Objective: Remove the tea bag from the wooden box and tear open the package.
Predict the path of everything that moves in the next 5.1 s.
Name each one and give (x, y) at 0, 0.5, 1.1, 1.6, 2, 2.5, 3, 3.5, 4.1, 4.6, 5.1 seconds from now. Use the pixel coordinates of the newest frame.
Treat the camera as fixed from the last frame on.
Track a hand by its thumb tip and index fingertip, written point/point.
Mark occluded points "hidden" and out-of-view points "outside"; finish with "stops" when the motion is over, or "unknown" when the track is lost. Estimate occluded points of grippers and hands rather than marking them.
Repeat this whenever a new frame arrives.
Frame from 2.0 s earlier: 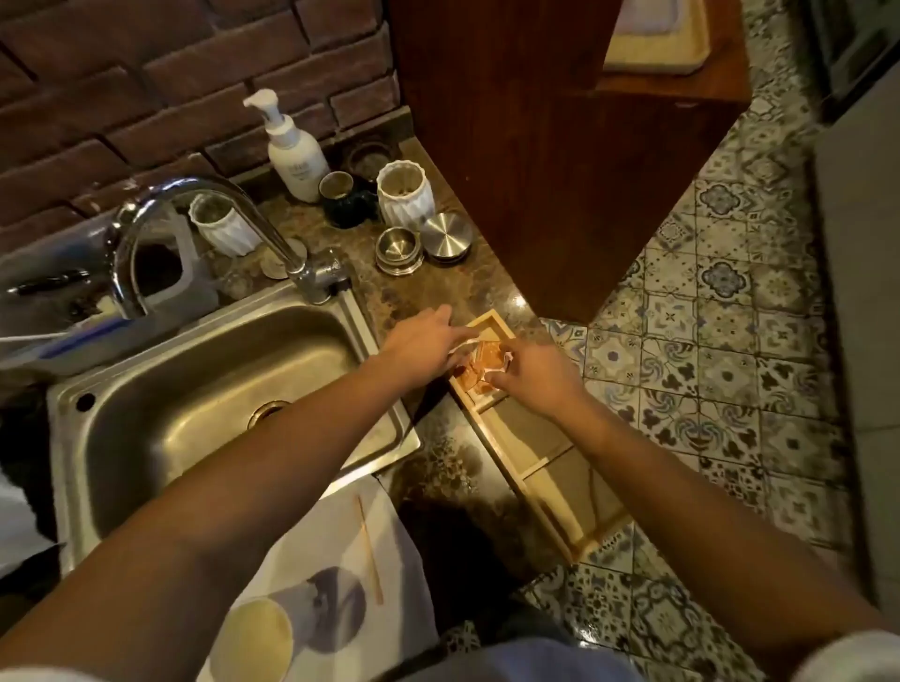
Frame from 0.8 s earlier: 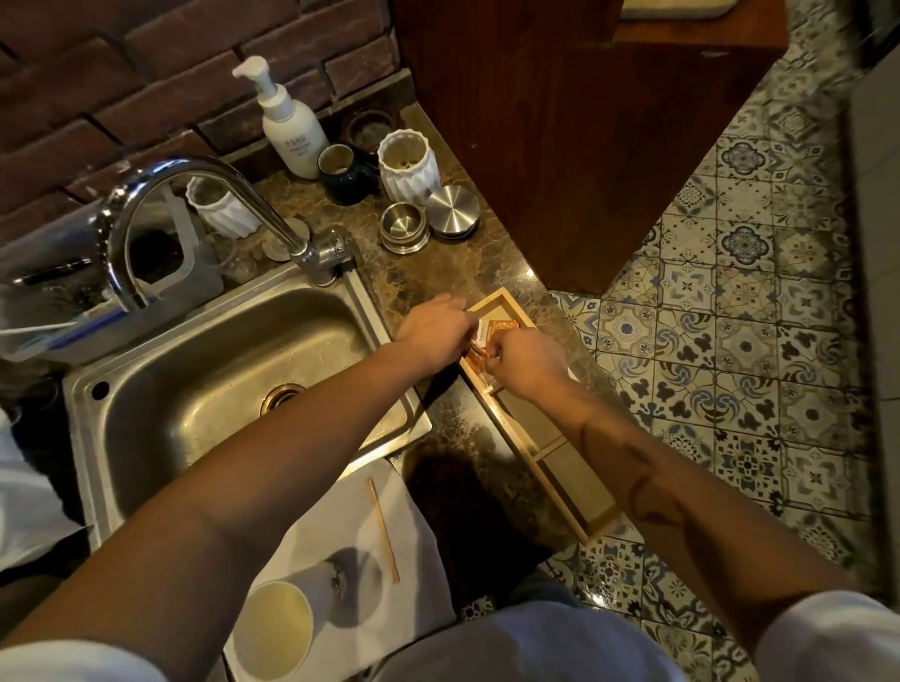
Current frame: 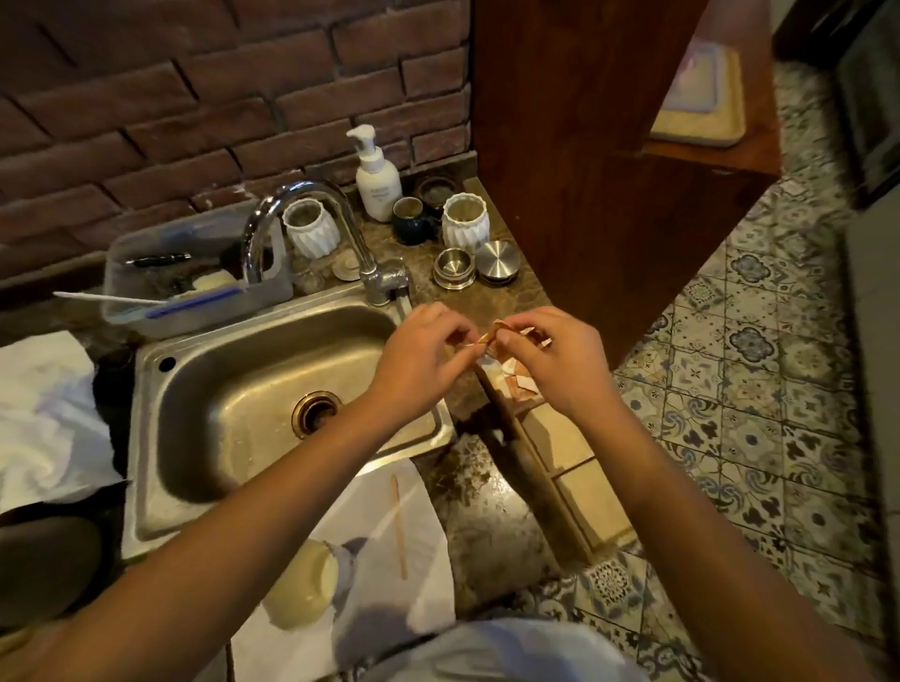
orange and white tea packet: (487, 340) (350, 402) (189, 520) (177, 561) (160, 581) (149, 573) (149, 626) (166, 671) outside (203, 661) (200, 635)
left hand: (482, 349)/(475, 342) (346, 404)/(355, 396) (127, 510)/(149, 496) (122, 550)/(159, 534) (122, 569)/(122, 557) (122, 576)/(148, 567) (121, 587)/(149, 578) (146, 626)/(186, 629) (166, 639)/(199, 635) (202, 598)/(221, 603) (187, 588)/(223, 584)
right hand: (502, 333)/(499, 325) (362, 393)/(352, 389) (239, 481)/(229, 476) (208, 542)/(207, 532) (187, 550)/(198, 549) (157, 581)/(161, 573) (154, 631)/(162, 629) (178, 627)/(175, 619) (195, 645)/(190, 634) (209, 614)/(208, 610) (200, 595)/(212, 573)

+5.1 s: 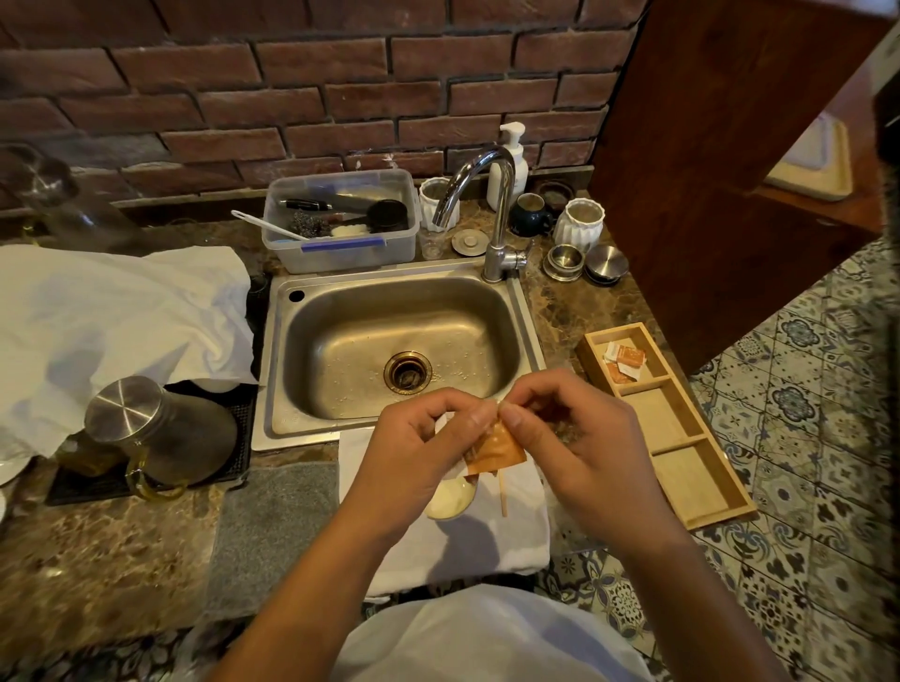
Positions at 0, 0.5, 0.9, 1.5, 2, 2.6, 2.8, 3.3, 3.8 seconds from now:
orange and white tea packet: (492, 446) (488, 458) (485, 446) (489, 450) (489, 460) (489, 440) (492, 428) (498, 462) (495, 466)
left hand: (488, 407)/(499, 418) (493, 421)/(496, 438) (493, 409)/(502, 425) (494, 422)/(500, 427) (503, 435)/(503, 447) (498, 407)/(509, 423) (512, 419)/(509, 422) (518, 455)/(511, 449) (507, 451)/(512, 466)
right hand: (508, 410)/(502, 403) (505, 433)/(495, 439) (505, 418)/(492, 414) (507, 427)/(499, 453) (511, 444)/(499, 452) (516, 418)/(502, 416) (521, 418)/(507, 422) (529, 458)/(523, 469) (524, 455)/(512, 465)

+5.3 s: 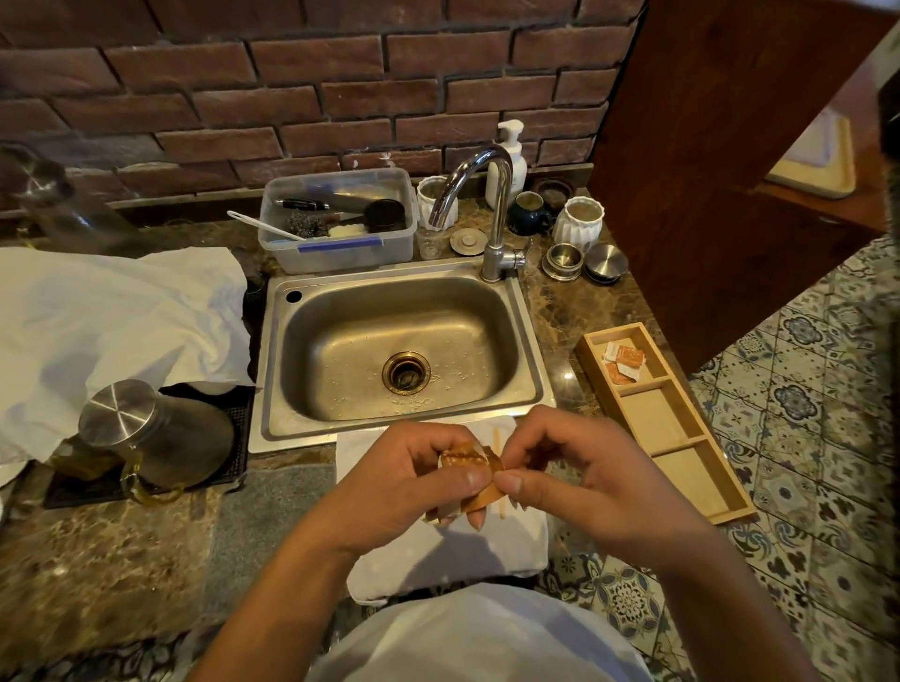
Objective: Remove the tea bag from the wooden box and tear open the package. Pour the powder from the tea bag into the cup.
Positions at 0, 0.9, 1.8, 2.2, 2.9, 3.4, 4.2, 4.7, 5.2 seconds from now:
orange and white tea packet: (474, 478) (493, 439) (467, 434) (494, 426) (535, 426) (544, 429) (536, 412) (527, 422) (472, 474)
torn orange packet strip: hidden (536, 421) (621, 379) (641, 408) (607, 461) (589, 466) hidden hidden (591, 475)
left hand: (489, 467)/(492, 487) (499, 431)/(510, 452) (463, 398)/(492, 425) (479, 396)/(516, 431) (546, 436)/(544, 431) (541, 423)/(558, 432) (530, 410)/(541, 403) (520, 425)/(529, 419) (464, 476)/(474, 485)
right hand: (500, 475)/(498, 470) (533, 439)/(527, 431) (615, 406)/(613, 401) (635, 427)/(636, 427) (608, 459)/(606, 473) (588, 473)/(589, 485) (588, 421)/(578, 427) (539, 438)/(537, 441) (480, 477)/(474, 477)

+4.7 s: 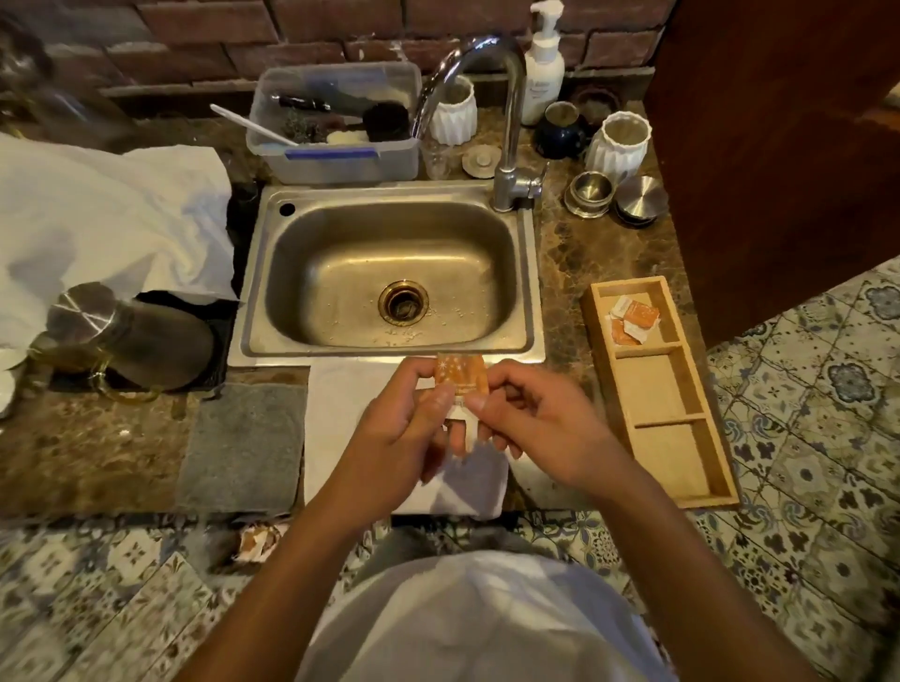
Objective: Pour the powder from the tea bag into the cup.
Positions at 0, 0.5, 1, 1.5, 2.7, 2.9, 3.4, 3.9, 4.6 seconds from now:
orange and white tea packet: (460, 384) (405, 428) (384, 462) (385, 463) (385, 460) (384, 459) (384, 454) stops
left hand: (449, 387)/(463, 381) (393, 429)/(406, 438) (369, 457)/(373, 481) (375, 457)/(364, 489) (376, 456)/(354, 490) (376, 455)/(351, 489) (376, 445)/(357, 497) (372, 442)/(365, 489) (366, 442)/(355, 485)
right hand: (472, 403)/(470, 405) (412, 432)/(410, 430) (387, 464)/(384, 470) (392, 461)/(400, 496) (392, 453)/(396, 497) (393, 452)/(389, 487) (392, 448)/(396, 484) (392, 434)/(398, 480) (402, 436)/(410, 486)

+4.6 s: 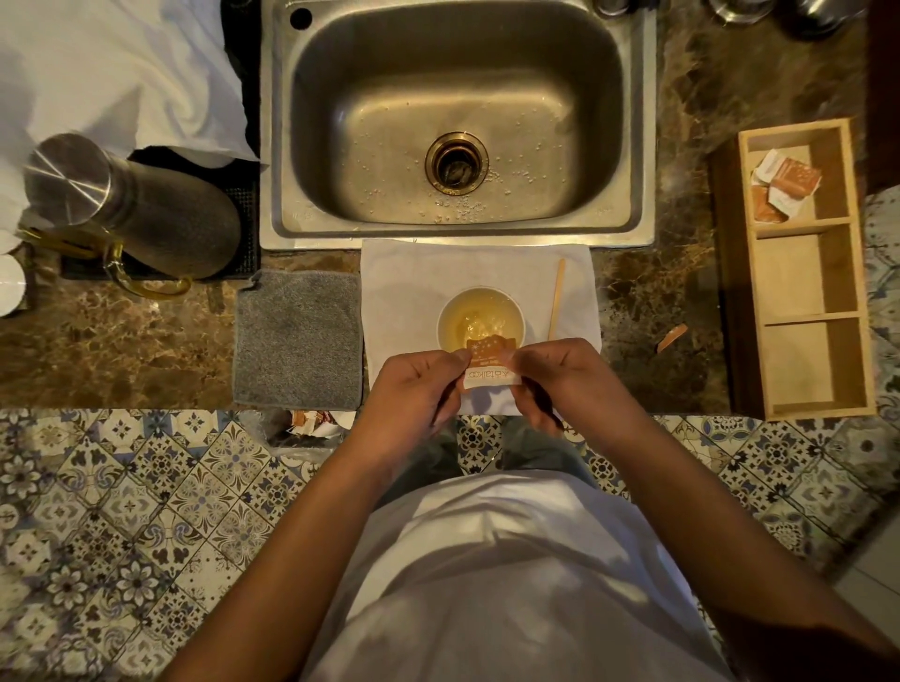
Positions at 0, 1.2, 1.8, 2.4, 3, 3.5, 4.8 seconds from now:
orange and white tea packet: (491, 361) (494, 357) (494, 362) (491, 370) (490, 376) (492, 377) (524, 332)
left hand: (460, 350)/(454, 401) (472, 349)/(467, 401) (472, 356)/(459, 402) (468, 360)/(469, 404) (468, 365)/(463, 411) (470, 366)/(467, 409) (500, 322)/(490, 363)
right hand: (505, 343)/(523, 405) (503, 340)/(525, 401) (502, 339)/(521, 403) (491, 355)/(494, 401) (494, 347)/(482, 389) (500, 346)/(490, 388) (547, 333)/(553, 365)

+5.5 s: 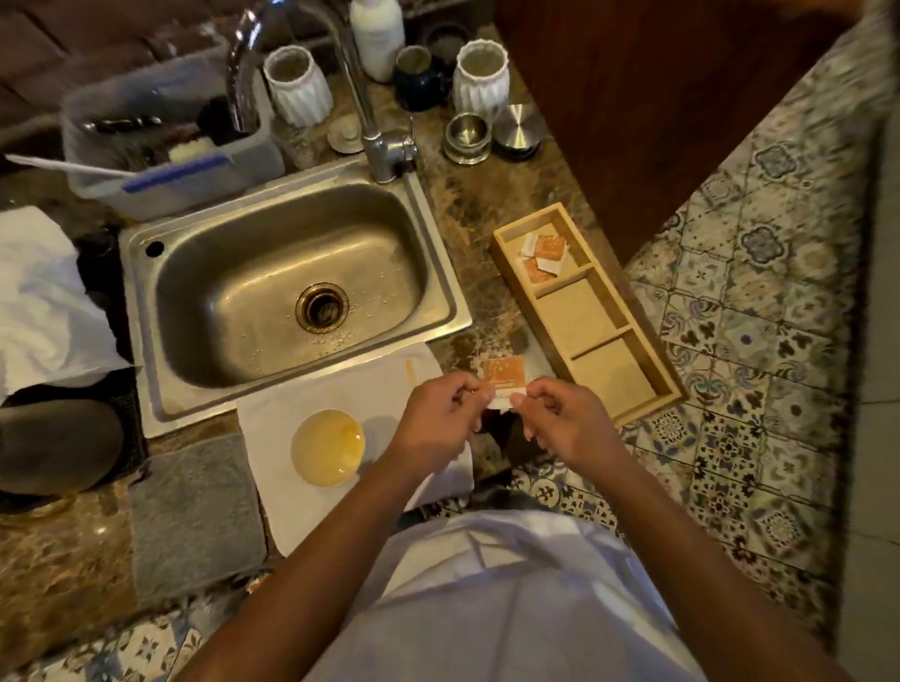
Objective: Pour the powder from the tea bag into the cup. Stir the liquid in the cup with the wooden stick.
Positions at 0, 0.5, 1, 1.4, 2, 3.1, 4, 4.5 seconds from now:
orange and white tea packet: (503, 381) (523, 410) (523, 409) (523, 409) (513, 411) stops
thin wooden stir stick: (412, 375) (412, 375) (412, 375) (412, 375) (412, 375) (412, 375) (414, 383) (372, 383)
left hand: (489, 387)/(487, 404) (516, 414)/(510, 430) (514, 415)/(503, 426) (517, 414)/(497, 423) (439, 382)/(447, 375) (285, 455)/(287, 473) (299, 463)/(297, 493) (302, 452)/(299, 483)
right hand: (514, 396)/(520, 417) (535, 425)/(536, 440) (530, 423)/(535, 446) (526, 421)/(537, 448) (500, 410)/(500, 396) (409, 432)/(426, 416) (421, 419)/(436, 416) (413, 370)/(405, 375)

